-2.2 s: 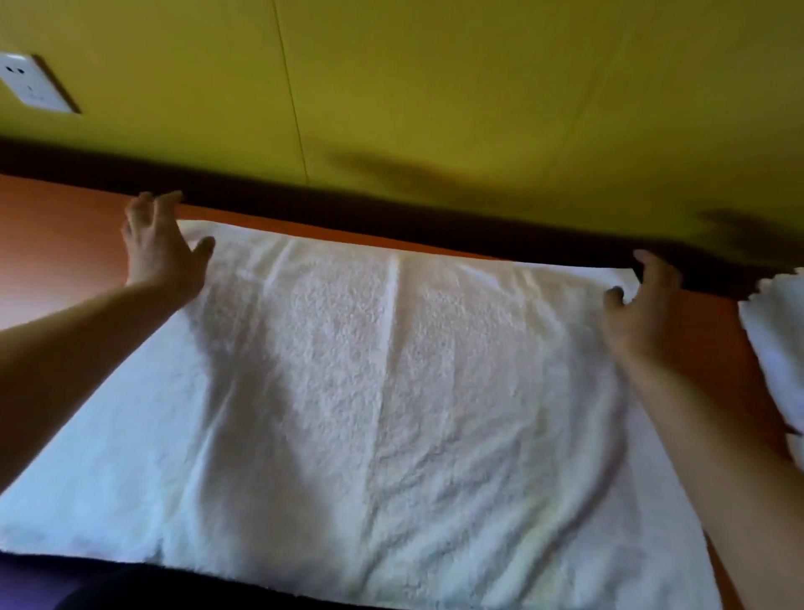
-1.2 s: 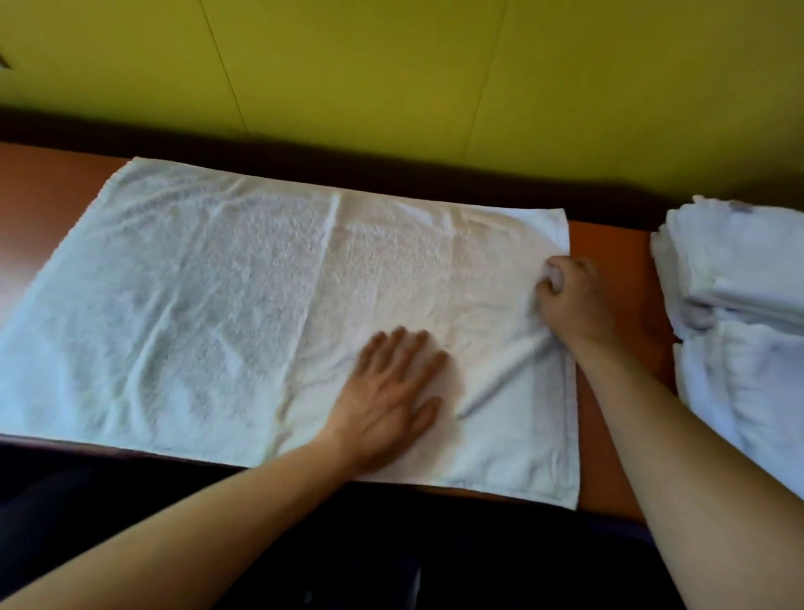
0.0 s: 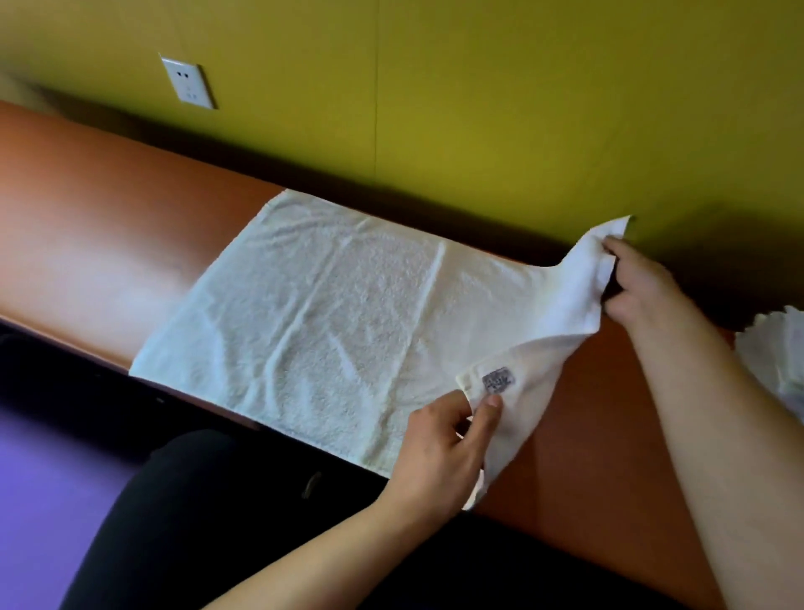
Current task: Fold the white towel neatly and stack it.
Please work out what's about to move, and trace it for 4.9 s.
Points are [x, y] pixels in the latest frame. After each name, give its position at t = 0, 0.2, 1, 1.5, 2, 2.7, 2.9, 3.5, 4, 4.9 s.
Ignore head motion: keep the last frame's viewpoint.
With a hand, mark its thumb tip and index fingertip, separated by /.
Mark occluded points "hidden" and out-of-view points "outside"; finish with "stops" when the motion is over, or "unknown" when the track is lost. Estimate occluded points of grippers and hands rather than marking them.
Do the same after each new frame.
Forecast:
white towel: [408, 346] [361, 333] [275, 330] [274, 314] [286, 315] [283, 390] [287, 386] [329, 338] [329, 330] [436, 396]
left hand: [496, 394]/[486, 436] [368, 370]/[377, 387] [132, 349]/[134, 366] [146, 354]/[123, 356] [143, 362]/[136, 374] [106, 474]/[101, 443] [110, 420]/[108, 409] [201, 262]/[201, 277] [292, 315]/[293, 302] [411, 532]/[441, 494]
right hand: [600, 235]/[593, 245] [512, 196]/[508, 202] [270, 170]/[271, 172] [375, 368]/[383, 365] [387, 413]/[401, 418] [436, 513]/[457, 481] [463, 448]/[470, 440] [450, 279]/[450, 282] [417, 295]/[417, 273] [485, 486]/[502, 455]

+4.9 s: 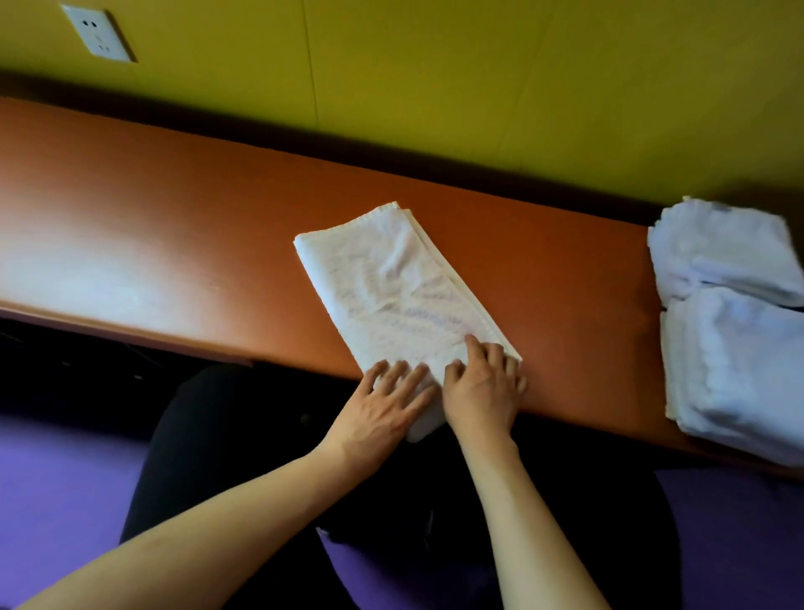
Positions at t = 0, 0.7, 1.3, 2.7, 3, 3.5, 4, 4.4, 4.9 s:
white towel: [402, 308] [416, 352] [411, 346] [454, 358] [498, 304] [696, 242] [756, 240] [750, 247] [771, 224]
left hand: [396, 417]/[417, 387] [382, 425]/[398, 406] [343, 310]/[336, 344] [402, 346]/[384, 340] [463, 295]/[453, 294] [659, 233]/[655, 208] [720, 204]/[706, 191] [719, 221]/[696, 221] outside/[778, 276]
right hand: [452, 373]/[464, 349] [431, 455]/[444, 415] [466, 327]/[477, 335] [529, 339]/[526, 338] [571, 270]/[574, 263] outside/[801, 210] outside outside outside

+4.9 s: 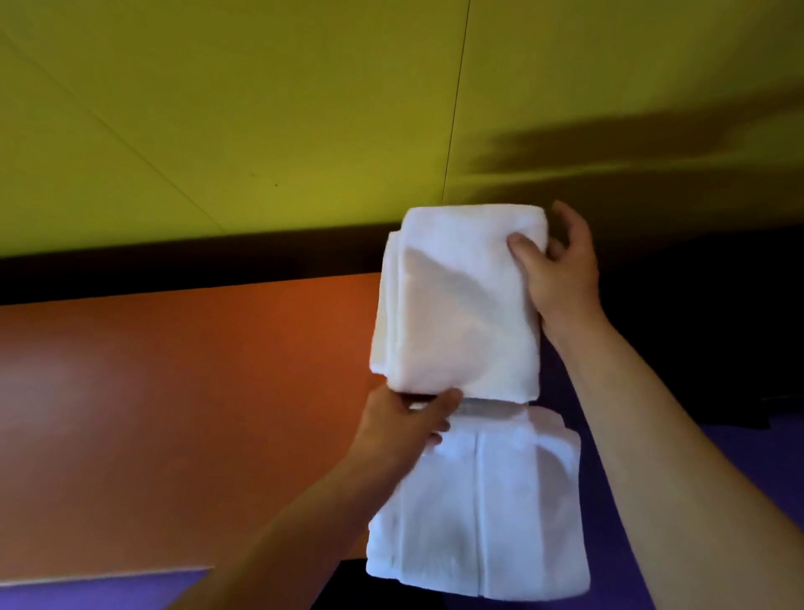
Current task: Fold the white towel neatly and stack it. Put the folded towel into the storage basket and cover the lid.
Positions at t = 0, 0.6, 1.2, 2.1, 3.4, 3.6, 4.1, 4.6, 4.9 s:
large stack of folded white towels: [480, 503] [480, 503] [476, 478] [476, 493] outside outside outside outside outside
left hand: [454, 397]/[442, 399] [446, 400]/[442, 352] [454, 530]/[451, 470] [462, 550]/[452, 481] outside outside outside outside outside
right hand: [513, 241]/[554, 210] [496, 307]/[529, 273] [507, 528]/[523, 465] [491, 563]/[525, 481] outside outside outside outside outside

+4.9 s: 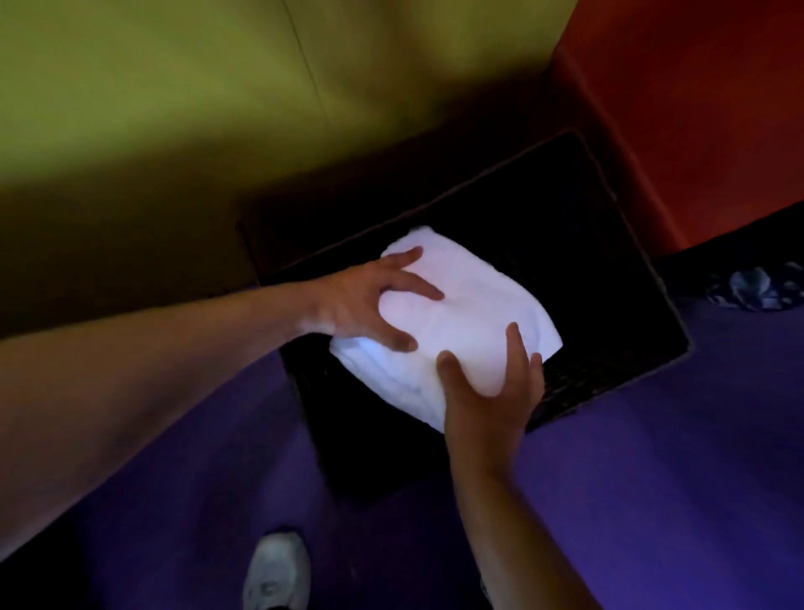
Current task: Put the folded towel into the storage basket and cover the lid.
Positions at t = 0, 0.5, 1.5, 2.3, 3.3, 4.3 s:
large stack of folded white towels: [450, 327] [414, 329] [386, 337] stops
left hand: [413, 350]/[443, 295] [376, 367]/[402, 329] [397, 382]/[393, 327] unknown
right hand: [444, 357]/[510, 322] [430, 357]/[446, 363] [436, 328]/[442, 269] unknown

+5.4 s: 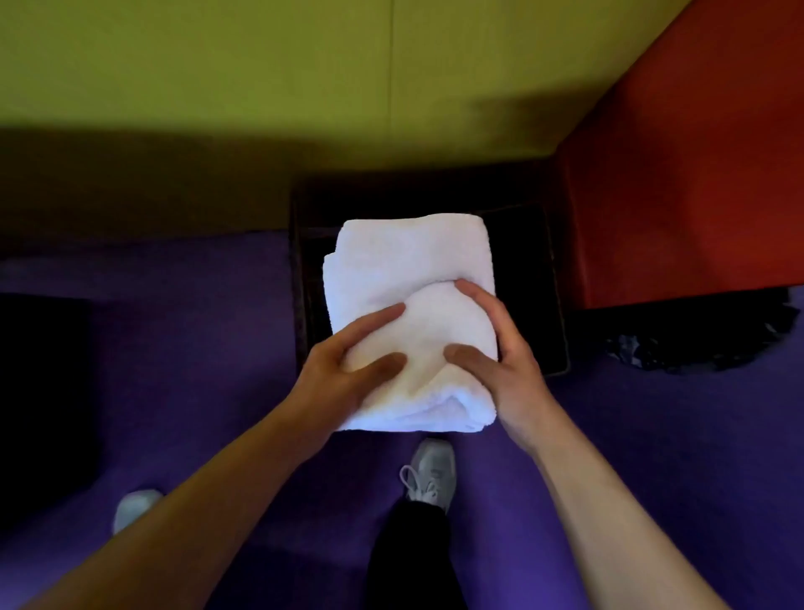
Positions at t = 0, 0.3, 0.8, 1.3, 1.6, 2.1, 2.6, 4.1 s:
white towel: [411, 314] [466, 285] [477, 289] [476, 294] [476, 302] [476, 302] hidden hidden
small stack of folded white towels: [415, 425] [476, 353] hidden hidden hidden hidden hidden hidden
dark brown woven basket lid: [297, 289] [297, 289] [297, 289] [297, 289] [297, 289] [281, 300] [388, 323] [426, 309]
left hand: [403, 356]/[403, 308] [461, 315]/[458, 284] [473, 326]/[470, 286] [423, 311]/[429, 271] [313, 337]/[272, 294] [282, 367]/[272, 326] [389, 428]/[410, 384] [324, 397]/[307, 353]
right hand: [450, 349]/[461, 286] [489, 306]/[495, 261] [485, 314]/[488, 276] [467, 317]/[480, 275] [428, 323]/[439, 280] [409, 347]/[418, 320] [516, 341]/[528, 333] [543, 369]/[560, 355]

